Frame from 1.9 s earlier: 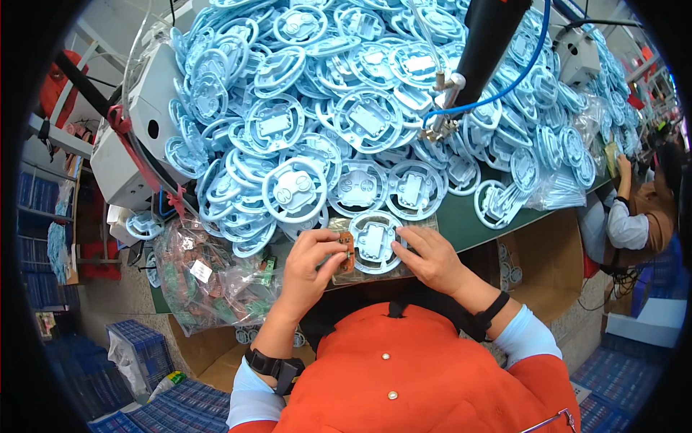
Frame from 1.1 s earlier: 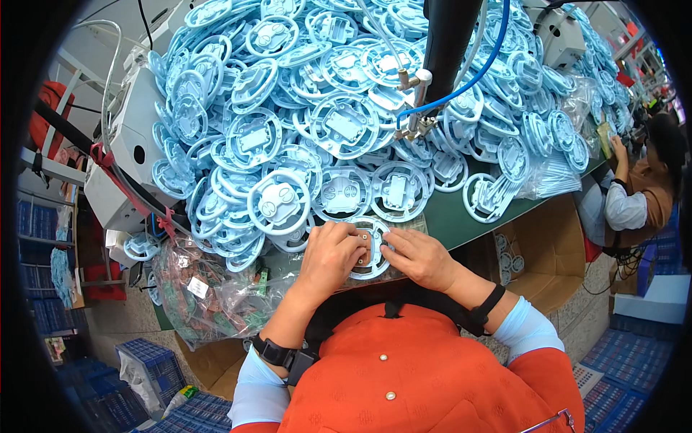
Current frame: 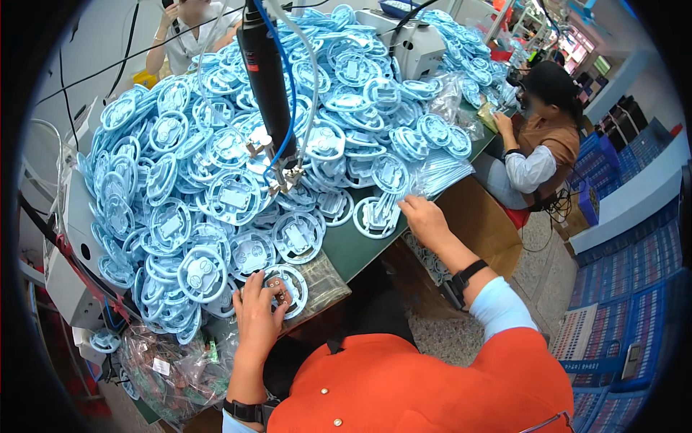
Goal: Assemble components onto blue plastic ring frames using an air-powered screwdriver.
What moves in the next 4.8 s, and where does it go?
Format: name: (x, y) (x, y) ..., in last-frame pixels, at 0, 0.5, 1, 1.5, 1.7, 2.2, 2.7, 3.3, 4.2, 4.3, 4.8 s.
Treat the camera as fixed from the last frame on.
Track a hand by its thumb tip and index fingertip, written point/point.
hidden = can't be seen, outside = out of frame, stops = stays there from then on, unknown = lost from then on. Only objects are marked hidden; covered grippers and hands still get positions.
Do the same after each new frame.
thin light blue antenna rod: hidden hidden (353, 265) (350, 265) (338, 270) (333, 269) stops
black powered screwdriver with blue hose: (267, 87) (267, 87) (267, 87) (267, 87) (267, 87) (267, 87) (267, 87) (267, 87) (276, 68) (278, 54) (258, 133)
left hand: (282, 308)/(276, 290) (296, 318)/(275, 290) (304, 311)/(279, 288) (304, 316)/(276, 293) (304, 317)/(278, 292) (302, 316)/(278, 291) (304, 318)/(281, 292) (305, 320)/(281, 291) (306, 317)/(281, 292) (307, 318)/(281, 293) (295, 299)/(281, 289)
right hand: (409, 213)/(403, 208) (392, 222)/(392, 221) (336, 273)/(334, 267) (335, 273)/(330, 269) (324, 281)/(319, 277) (322, 279)/(320, 274) (317, 282)/(315, 277) (317, 215)/(316, 199) (257, 120)/(259, 88) (249, 104)/(258, 69) (222, 195)/(223, 159)

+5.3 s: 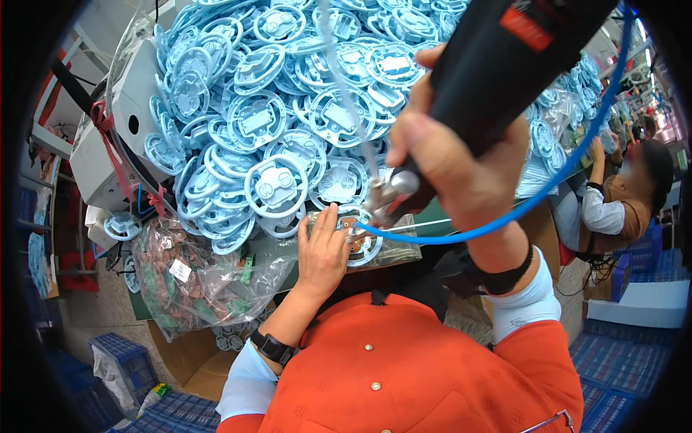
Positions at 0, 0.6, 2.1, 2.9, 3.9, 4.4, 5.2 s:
black powered screwdriver with blue hose: (492, 74) (418, 85) (411, 65) (461, 66) (445, 117) (490, 108) (508, 86)
left hand: (349, 240)/(346, 233) (349, 237)/(348, 231) (349, 269)/(350, 246) (356, 267)/(356, 243) (354, 258)/(355, 234) (367, 262)/(360, 236) (363, 260)/(359, 236)
right hand: (407, 121)/(419, 53) (350, 144)/(369, 82) (336, 123)/(361, 81) (380, 111)/(387, 43) (368, 189)/(375, 126) (401, 164)/(412, 101) (424, 136)/(439, 79)

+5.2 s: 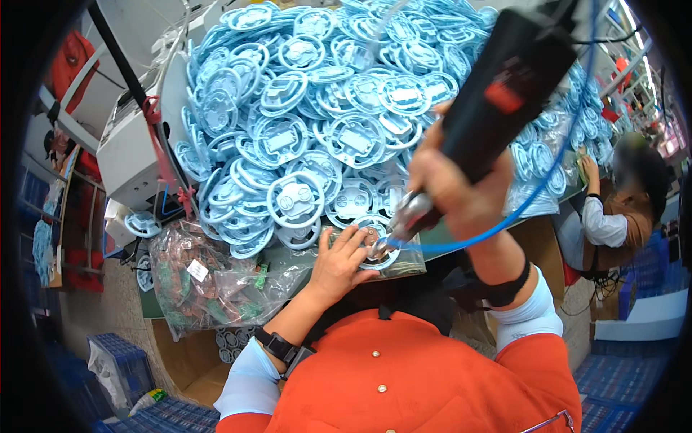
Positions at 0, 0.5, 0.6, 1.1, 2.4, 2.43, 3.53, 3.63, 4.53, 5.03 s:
blue plastic ring frame with battery compartment: (372, 242) (371, 248) (372, 249) (364, 256) (368, 254) (368, 254) (368, 246) (363, 243) stops
small brown circuit board: (370, 241) (369, 247) (370, 247) (363, 255) hidden hidden hidden hidden hidden hidden
thin light blue antenna rod: hidden (416, 226) (418, 224) (403, 241) (417, 229) (417, 229) (420, 234) (418, 232) (415, 253) (415, 253)
black powered screwdriver with blue hose: (492, 108) (439, 103) stops
blue plastic ring cover: (351, 202) (351, 202) (351, 202) (361, 195) (365, 247) (365, 247) (366, 237) (363, 248) hidden hidden
left hand: (372, 273)/(369, 250) (367, 266)/(356, 242) (365, 263)/(351, 233) (351, 259)/(339, 239) (340, 247)/(352, 243) (340, 247)/(352, 243) (340, 253)/(341, 240) (341, 253)/(343, 237) (310, 412)/(314, 402) (314, 389)/(305, 372)
right hand: (424, 152)/(437, 105) (490, 115)/(509, 98) (450, 167)/(459, 157) (369, 206)/(380, 195) (381, 283)/(358, 223) (381, 283)/(357, 223) (429, 202)/(442, 179) (471, 128)/(493, 93) (447, 390)/(444, 387) (442, 377)/(442, 365)

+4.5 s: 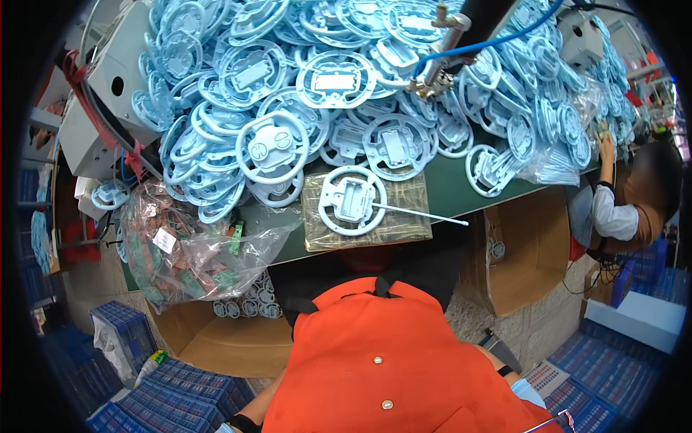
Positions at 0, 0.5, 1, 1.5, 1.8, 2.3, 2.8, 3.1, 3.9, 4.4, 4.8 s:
left hand: (301, 377)/(305, 365) (304, 355)/(295, 336) (300, 346)/(298, 333) (306, 328)/(298, 322) (299, 336)/(290, 332) (325, 321)/(316, 300) (306, 347)/(290, 325) (300, 377)/(293, 366) (291, 354)/(298, 344) (333, 338)/(321, 333) (330, 330)/(315, 305)
right hand: (441, 361)/(439, 357) (438, 350)/(438, 334) (443, 336)/(439, 330) (424, 306)/(425, 296) (415, 309)/(414, 301) (447, 318)/(455, 315) (457, 353)/(453, 348) (455, 351)/(447, 348) (470, 353)/(463, 355) (429, 313)/(430, 307) (432, 313)/(431, 299)

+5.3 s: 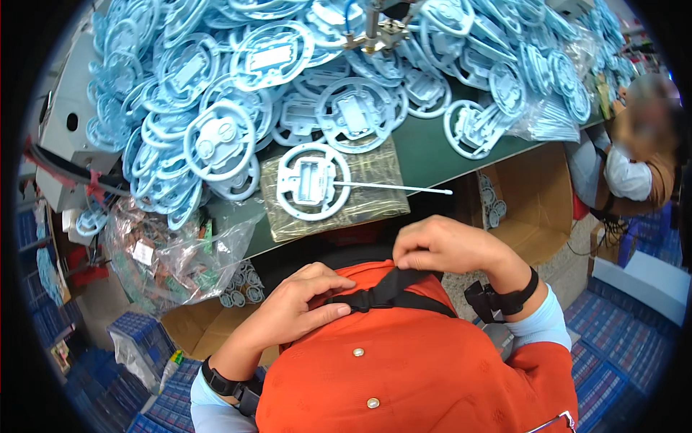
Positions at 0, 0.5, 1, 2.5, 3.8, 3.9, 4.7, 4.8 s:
left hand: (348, 312)/(353, 285) (380, 319)/(376, 288) (387, 317)/(379, 281) (371, 309)/(373, 278) (363, 313)/(363, 288) (362, 313)/(361, 290) (363, 320)/(361, 287) (363, 320)/(361, 287)
right hand: (404, 267)/(402, 261) (395, 278)/(417, 270) (388, 271)/(408, 254) (298, 243)/(311, 231) (416, 312)/(425, 298) (417, 313)/(426, 298) (387, 307)/(394, 296) (388, 303)/(395, 296)

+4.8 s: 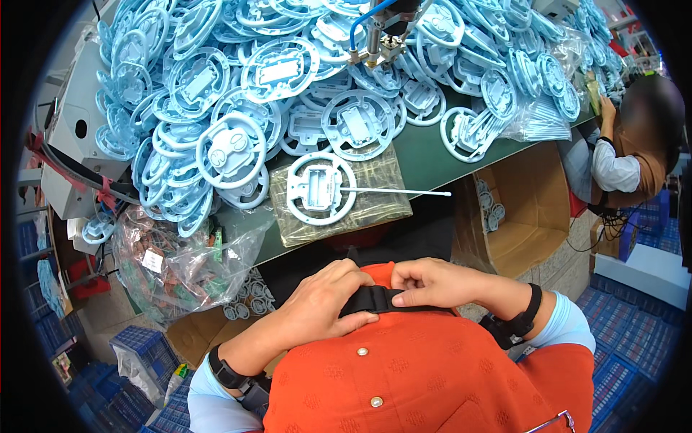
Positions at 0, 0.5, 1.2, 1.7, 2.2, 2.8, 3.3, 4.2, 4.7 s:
left hand: (372, 319)/(369, 287) (369, 310)/(374, 281) (332, 282)/(345, 268) (340, 270)/(341, 263) (340, 272)/(324, 243) (387, 303)/(374, 283) (336, 310)/(335, 282) (280, 261)/(281, 254) (245, 286)/(244, 281)
right hand: (395, 302)/(402, 295) (388, 285)/(389, 290) (365, 304)/(356, 278) (374, 303)/(364, 272) (376, 261)/(369, 269) (386, 268)/(392, 263) (395, 254)/(389, 258) (423, 192)/(416, 192) (454, 210)/(451, 207)

